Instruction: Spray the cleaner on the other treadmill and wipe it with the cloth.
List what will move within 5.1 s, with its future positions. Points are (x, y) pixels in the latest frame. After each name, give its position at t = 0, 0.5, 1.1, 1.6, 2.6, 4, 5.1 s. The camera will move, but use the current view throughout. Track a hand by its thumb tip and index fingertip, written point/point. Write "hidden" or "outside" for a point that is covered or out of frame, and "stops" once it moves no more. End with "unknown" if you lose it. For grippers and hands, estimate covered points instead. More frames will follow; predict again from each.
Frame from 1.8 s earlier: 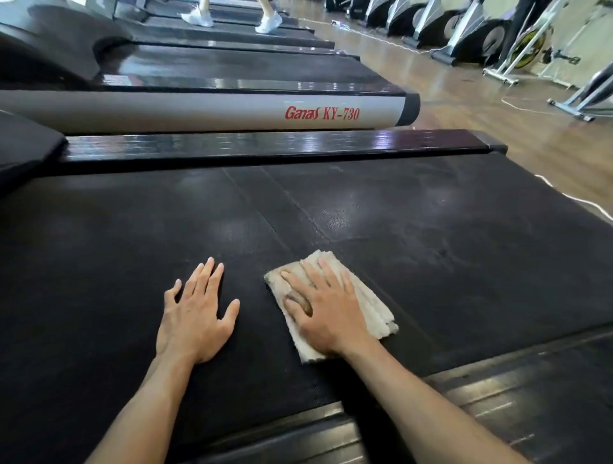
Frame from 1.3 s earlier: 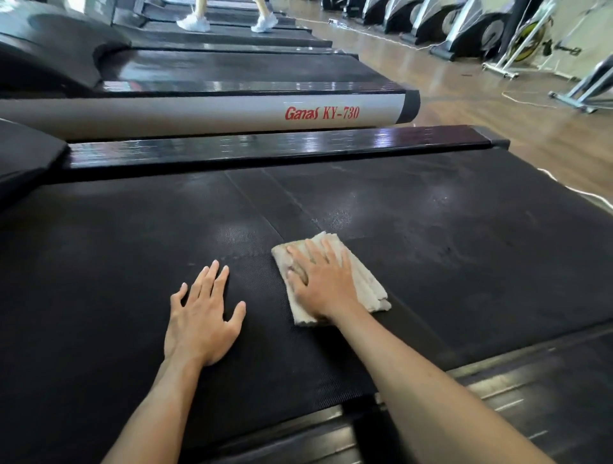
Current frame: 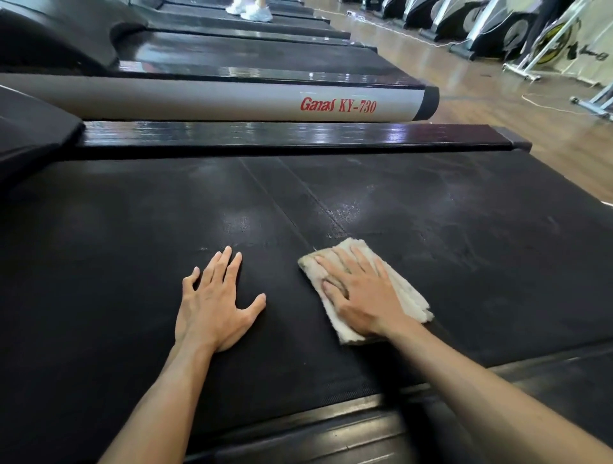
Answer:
folded off-white cloth: (362, 292) (346, 278) (342, 263) (335, 241) (351, 229) (325, 217) (308, 197)
left hand: (262, 292)/(237, 249) (262, 291)/(237, 249) (260, 289)/(238, 248) (260, 290)/(238, 249) (255, 223)/(241, 196) (249, 223)/(234, 198) (249, 222)/(236, 197)
right hand: (326, 281)/(320, 253) (310, 270)/(303, 244) (309, 257)/(301, 233) (301, 232)/(298, 212) (321, 214)/(322, 197) (297, 206)/(292, 191) (275, 188)/(280, 179)

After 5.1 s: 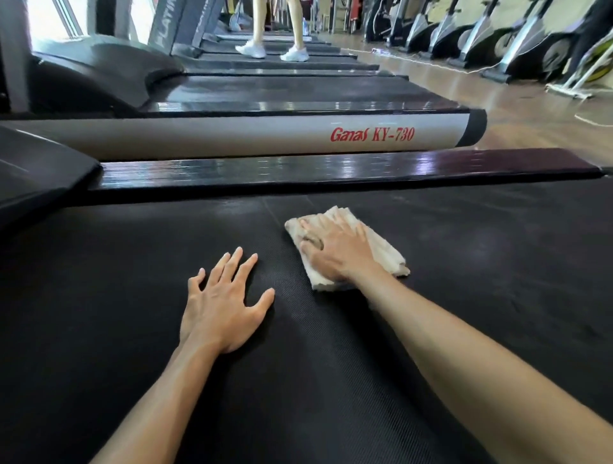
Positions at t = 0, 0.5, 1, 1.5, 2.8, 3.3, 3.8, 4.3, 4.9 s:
folded off-white cloth: (345, 248) (355, 233) (363, 233) (377, 240) (357, 223) (281, 292) outside (565, 376) outside
left hand: (269, 286)/(254, 250) (271, 286)/(255, 250) (270, 288)/(255, 250) (273, 286)/(256, 250) (272, 284)/(251, 246) (151, 348)/(125, 298) outside/(226, 382) (453, 355)/(423, 302) outside/(583, 360)
right hand: (304, 237)/(309, 224) (318, 214)/(324, 207) (333, 218)/(331, 205) (348, 224)/(345, 216) (329, 213)/(322, 200) (241, 289)/(230, 263) outside/(298, 397) (540, 362)/(498, 311) outside/(590, 336)

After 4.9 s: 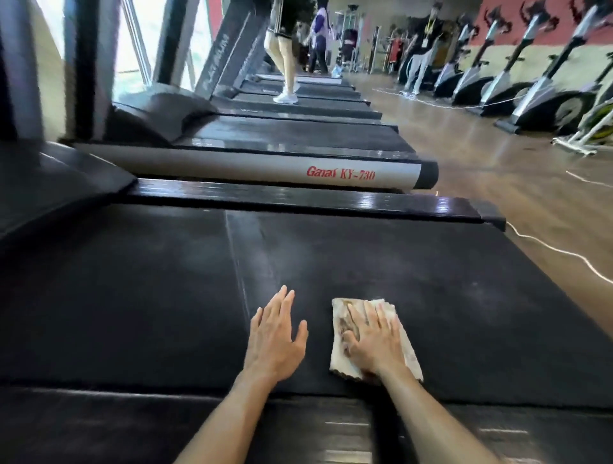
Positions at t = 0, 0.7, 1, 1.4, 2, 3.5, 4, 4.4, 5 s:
folded off-white cloth: (373, 340) (379, 359) (379, 360) (380, 360) (373, 353) (364, 337) (370, 339) (363, 354) (374, 339)
left hand: (303, 317)/(289, 286) (307, 349)/(299, 308) (300, 324)/(293, 295) (295, 322)/(289, 295) (292, 322)/(290, 297) stops
right hand: (350, 329)/(353, 300) (352, 334)/(357, 323) (343, 349)/(352, 332) (346, 341)/(355, 314) (344, 337)/(354, 312) (336, 330)/(340, 306) (342, 332)/(343, 307) (334, 348)/(332, 322) (346, 332)/(348, 306)

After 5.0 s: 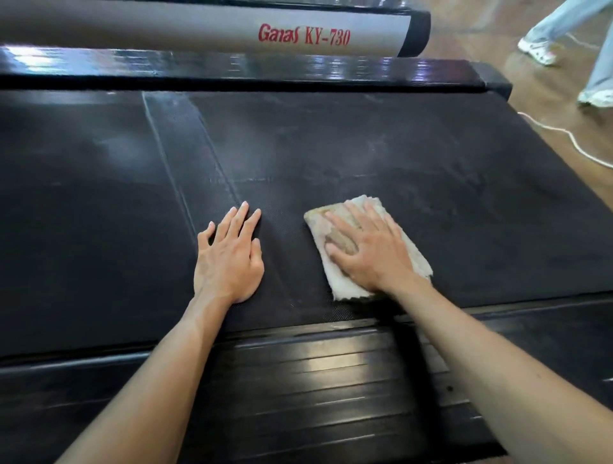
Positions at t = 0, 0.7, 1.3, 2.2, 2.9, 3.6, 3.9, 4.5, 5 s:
folded off-white cloth: (365, 249) (343, 206) (330, 198) (350, 191) (321, 165) (324, 184) (330, 155) (319, 144) (316, 132)
left hand: (253, 238)/(254, 207) (253, 240)/(254, 208) (254, 239)/(255, 209) (257, 208)/(255, 174) (255, 175)/(247, 148) (256, 173)/(248, 146) (256, 173)/(248, 147) (256, 172)/(239, 145) (255, 172)/(239, 145)
right hand: (330, 244)/(330, 212) (308, 198)/(315, 174) (295, 193)/(298, 169) (319, 181)/(322, 158) (289, 159)/(291, 137) (295, 181)/(287, 158) (300, 143)/(304, 130) (290, 136)/(293, 119) (291, 123)/(296, 113)

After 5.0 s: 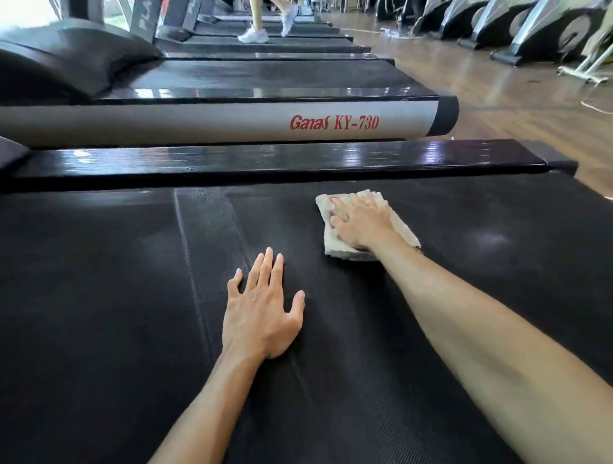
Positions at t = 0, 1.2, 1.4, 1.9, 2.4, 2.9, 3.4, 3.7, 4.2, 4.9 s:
folded off-white cloth: (364, 226) (350, 251) (390, 257) (382, 253) (323, 211) (300, 216) (324, 213) (368, 209) (392, 288) outside
left hand: (299, 289)/(278, 250) (300, 290)/(278, 250) (300, 291)/(279, 250) (300, 289)/(278, 250) (299, 290)/(277, 248) (300, 290)/(278, 249) (300, 289)/(278, 248) (300, 289)/(278, 249) (299, 312)/(275, 275) outside/(335, 461)
right hand: (335, 218)/(339, 204) (319, 244)/(321, 226) (362, 246)/(354, 224) (358, 246)/(347, 225) (309, 203)/(307, 192) (281, 217)/(275, 210) (303, 210)/(297, 200) (349, 204)/(348, 187) (360, 283)/(356, 253) outside/(419, 406)

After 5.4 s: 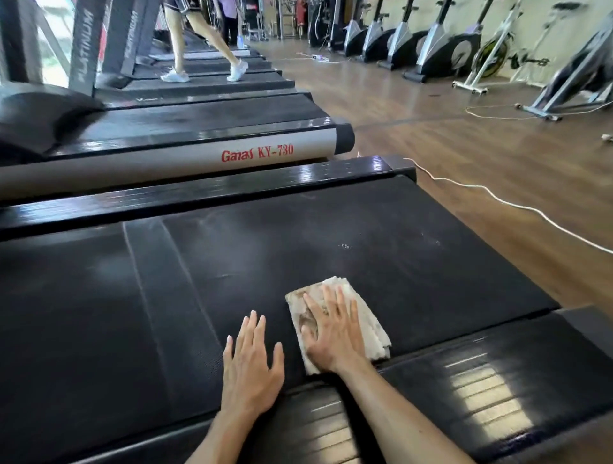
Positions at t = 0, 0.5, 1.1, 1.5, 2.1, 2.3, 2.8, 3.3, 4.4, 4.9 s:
folded off-white cloth: (335, 325) (369, 306) (387, 315) (388, 313) (379, 320) (390, 300) (387, 297) (389, 296) (383, 285) (391, 296)
left hand: (276, 340)/(258, 311) (304, 309)/(290, 284) (301, 315)/(282, 290) stops
right hand: (305, 327)/(306, 298) (343, 299)/(350, 270) (354, 306)/(359, 278) (355, 303)/(355, 272) (346, 318)/(338, 292) (361, 292)/(356, 270) (360, 286)/(358, 267) (359, 288)/(355, 266) (355, 273)/(350, 256) (364, 286)/(354, 270)

